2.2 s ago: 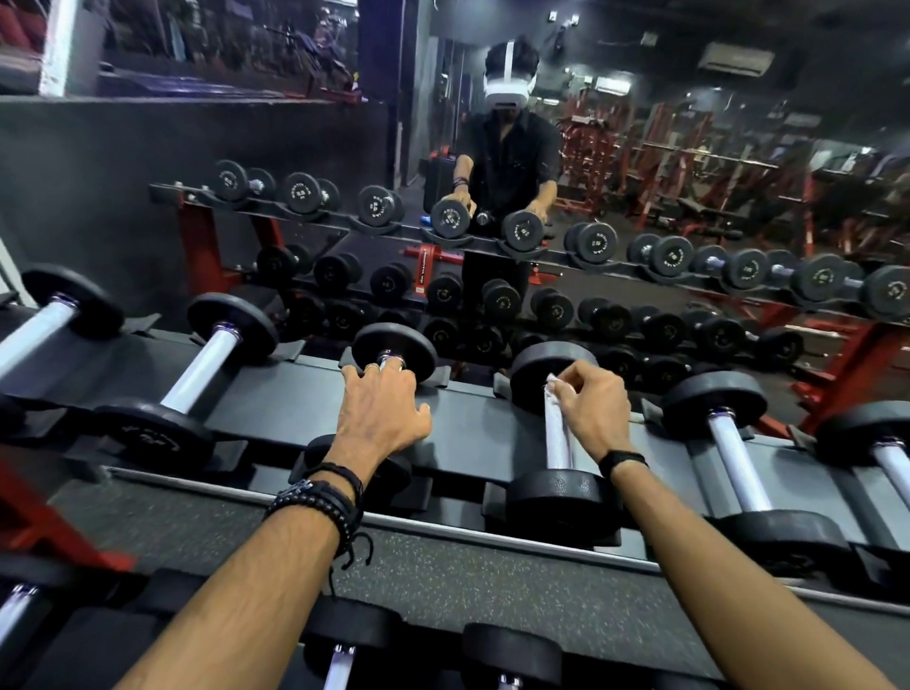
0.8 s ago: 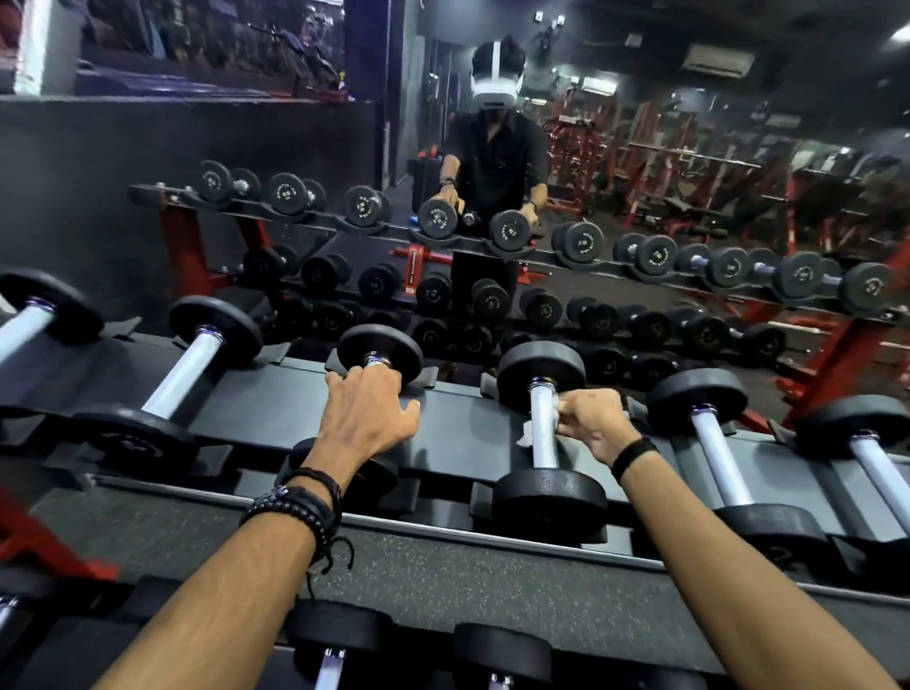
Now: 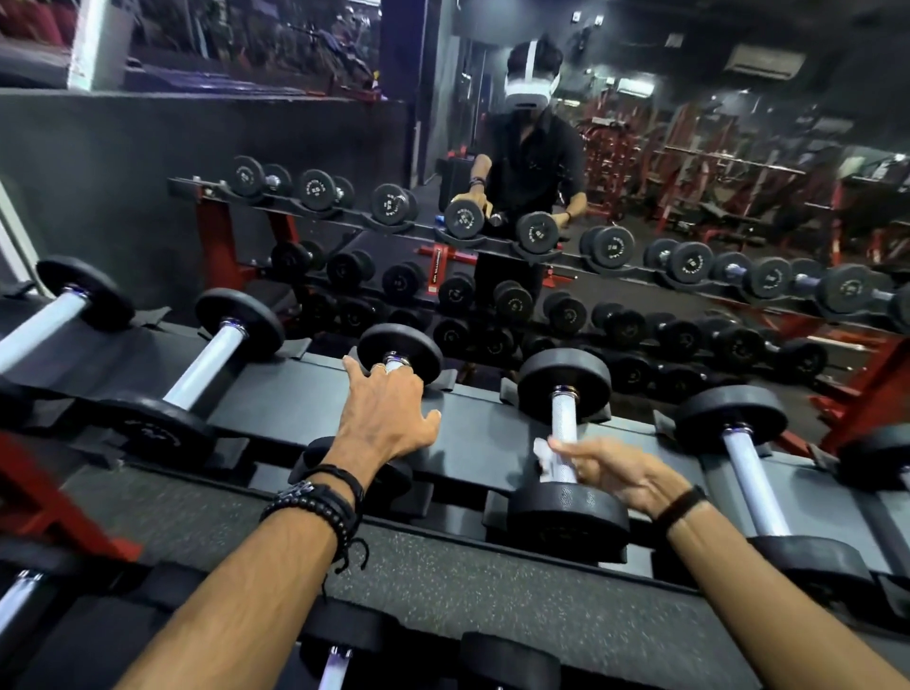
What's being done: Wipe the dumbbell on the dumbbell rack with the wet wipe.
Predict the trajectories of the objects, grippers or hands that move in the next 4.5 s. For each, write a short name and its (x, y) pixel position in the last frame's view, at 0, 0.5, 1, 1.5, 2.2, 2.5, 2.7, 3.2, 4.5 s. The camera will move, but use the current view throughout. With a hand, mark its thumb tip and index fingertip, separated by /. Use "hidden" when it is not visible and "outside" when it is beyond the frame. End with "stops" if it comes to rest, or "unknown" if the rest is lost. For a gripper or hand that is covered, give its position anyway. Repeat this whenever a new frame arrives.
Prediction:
white wet wipe: (546, 455) (549, 456) (556, 468) (560, 422) (557, 431) (560, 394) (566, 409) (532, 401) (559, 399)
right hand: (541, 435)/(542, 446) (537, 481)/(555, 468) (557, 474)/(578, 478) (577, 429)/(582, 427) (575, 433)/(576, 435) (577, 397)/(579, 404) (585, 429)/(592, 424) (537, 414)/(540, 408) (577, 400)/(579, 428)

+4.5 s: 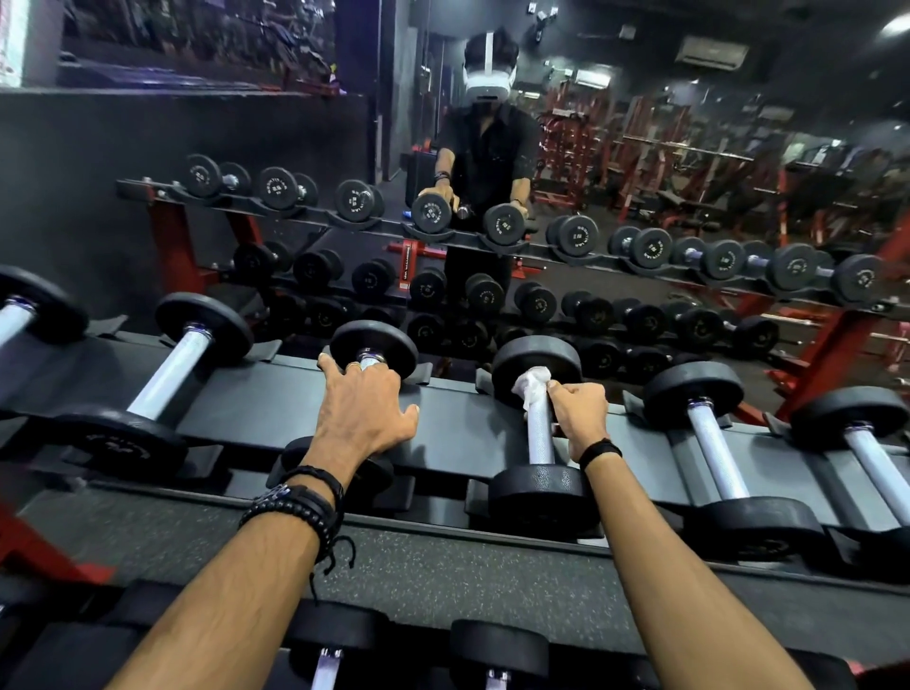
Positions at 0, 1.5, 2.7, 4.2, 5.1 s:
white wet wipe: (532, 384) (520, 381) (507, 388) (527, 399) (521, 411)
left hand: (413, 406)/(386, 405) (412, 404)/(387, 404) (412, 408)/(387, 409) (413, 409)/(384, 411) (405, 453)/(382, 433)
right hand: (549, 385)/(553, 411) (526, 374)/(543, 384) (517, 382)/(523, 390) (532, 392)/(533, 400) (541, 412)/(521, 403)

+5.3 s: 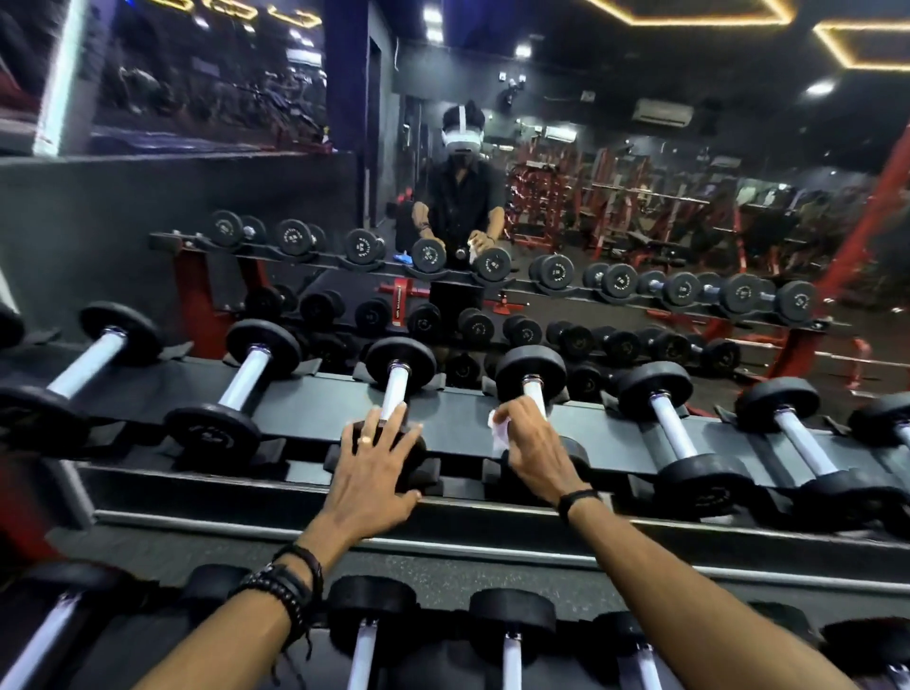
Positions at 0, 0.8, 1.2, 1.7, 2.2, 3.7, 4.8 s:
white wet wipe: (499, 428) (445, 462) (384, 402) (390, 407) (377, 418) (368, 421) (379, 414)
left hand: (417, 500)/(415, 437) (295, 499)/(289, 457) (241, 407)/(236, 379) (260, 402)/(248, 372) (254, 411)/(259, 365) (266, 416)/(258, 347) (265, 412)/(248, 345)
right hand: (514, 435)/(496, 427) (456, 445)/(447, 438) (390, 392)/(388, 387) (381, 408)/(381, 401) (373, 425)/(399, 419) (367, 401)/(381, 419) (386, 420)/(391, 418)

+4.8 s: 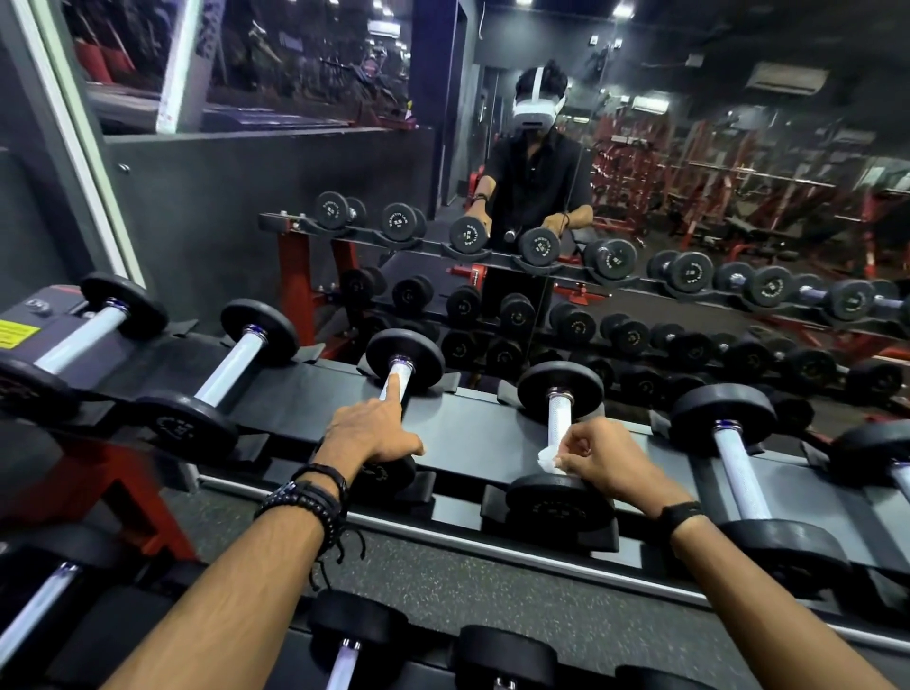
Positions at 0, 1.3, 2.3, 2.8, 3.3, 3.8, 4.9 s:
white wet wipe: (550, 460) (576, 411) (549, 435) (559, 403) (563, 412) (537, 397) (516, 416)
left hand: (418, 442)/(397, 361) (404, 438)/(394, 367) (400, 433)/(382, 380) (404, 431)/(383, 381) (407, 434)/(383, 379) (405, 430)/(384, 380) (411, 415)/(385, 406)
right hand: (557, 467)/(569, 468) (571, 421)/(571, 419) (523, 422)/(522, 425) (549, 404)/(582, 411) (564, 425)/(557, 419) (526, 401)/(536, 412) (532, 417)/(517, 418)

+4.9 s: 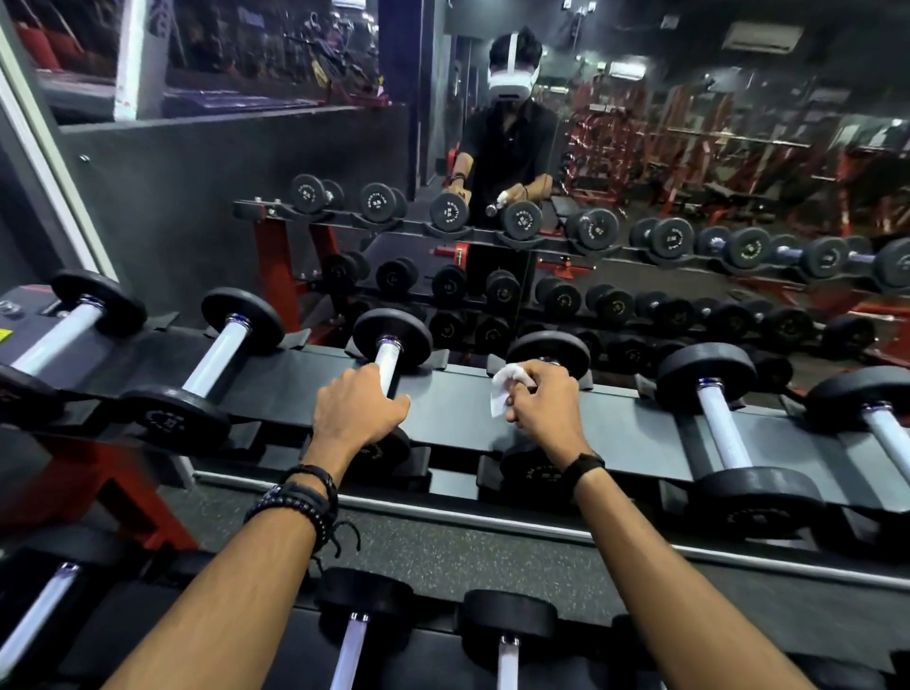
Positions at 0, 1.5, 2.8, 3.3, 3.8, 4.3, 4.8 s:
white wet wipe: (506, 387) (422, 496) (388, 404) (387, 408) hidden hidden hidden
left hand: (402, 393)/(376, 386) (258, 582)/(261, 488) (242, 402)/(236, 369) (231, 381)/(232, 335) (225, 376)/(225, 322) stops
right hand: (521, 387)/(507, 389) (423, 500)/(417, 476) (388, 399)/(388, 391) (385, 411)/(390, 406) (365, 415)/(383, 415) (362, 419)/(385, 417) (385, 420)/(401, 423)

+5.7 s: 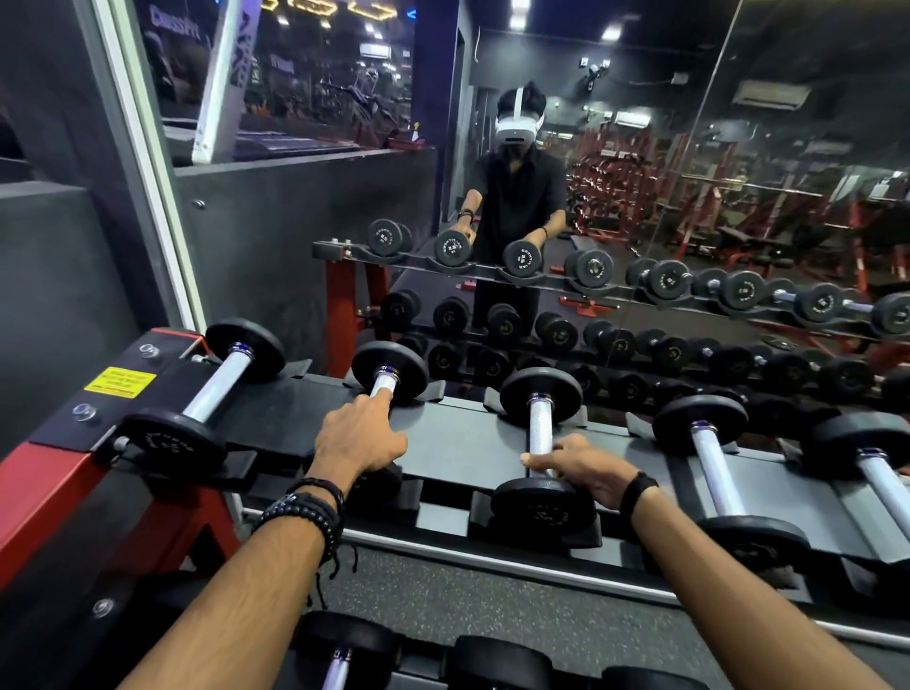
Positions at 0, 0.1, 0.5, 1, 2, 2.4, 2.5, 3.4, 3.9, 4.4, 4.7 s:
white wet wipe: (528, 461) (526, 463) (520, 468) (540, 469) (543, 449) (547, 409) (550, 439) (559, 420) (523, 432) (523, 417) (521, 447)
right hand: (520, 460)/(544, 469) (522, 449)/(554, 457) (516, 477)/(519, 465) (540, 471)/(538, 436) (551, 464)/(535, 454) (555, 416)/(546, 412) (550, 444)/(550, 442) (561, 439)/(564, 433) (529, 411)/(524, 433) (513, 398)/(512, 414) (512, 445)/(514, 439)

